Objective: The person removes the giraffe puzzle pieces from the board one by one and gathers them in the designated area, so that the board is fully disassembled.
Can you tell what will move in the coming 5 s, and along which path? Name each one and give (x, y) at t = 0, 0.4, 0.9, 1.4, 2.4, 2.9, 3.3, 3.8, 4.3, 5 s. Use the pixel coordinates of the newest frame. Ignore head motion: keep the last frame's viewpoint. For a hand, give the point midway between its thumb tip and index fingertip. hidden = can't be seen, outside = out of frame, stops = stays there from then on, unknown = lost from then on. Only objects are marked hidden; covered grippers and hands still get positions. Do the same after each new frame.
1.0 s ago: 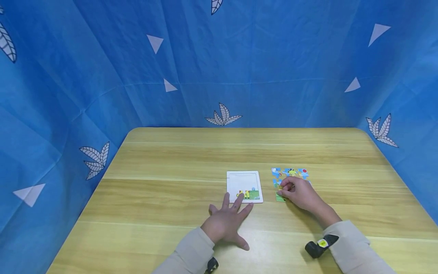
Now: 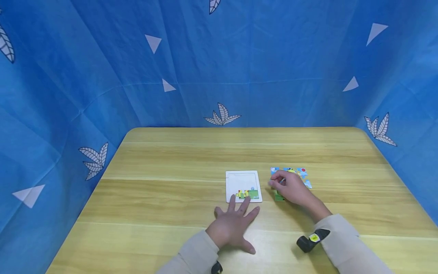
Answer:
yellow and green giraffe-body puzzle piece: (243, 194) (243, 194) (243, 194) (243, 194) (242, 194) (242, 193) (243, 192) (249, 188) (259, 187) (280, 188)
right hand: (270, 182) (257, 182) (248, 186) (247, 190) (247, 190) (247, 192) (249, 190) (252, 185) (262, 183) (282, 183)

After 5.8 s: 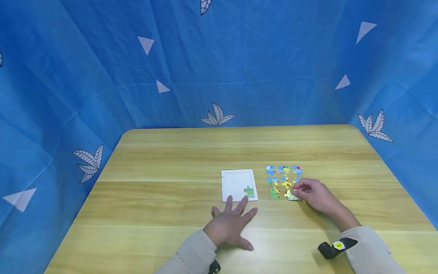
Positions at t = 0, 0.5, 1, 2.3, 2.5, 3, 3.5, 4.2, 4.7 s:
right hand: (293, 191) (291, 190) (290, 189) (289, 185) (285, 183) (272, 182) (257, 184) (250, 187) (249, 188)

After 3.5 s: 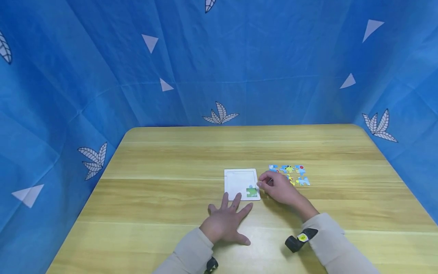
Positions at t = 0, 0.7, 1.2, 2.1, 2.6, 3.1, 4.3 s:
green corner puzzle piece with blue tab: (252, 192) (252, 192) (251, 192) (251, 192) (255, 190) (271, 190) (304, 192)
right hand: (259, 183) (253, 186) (252, 187) (252, 187) (256, 184) (269, 181) (302, 183)

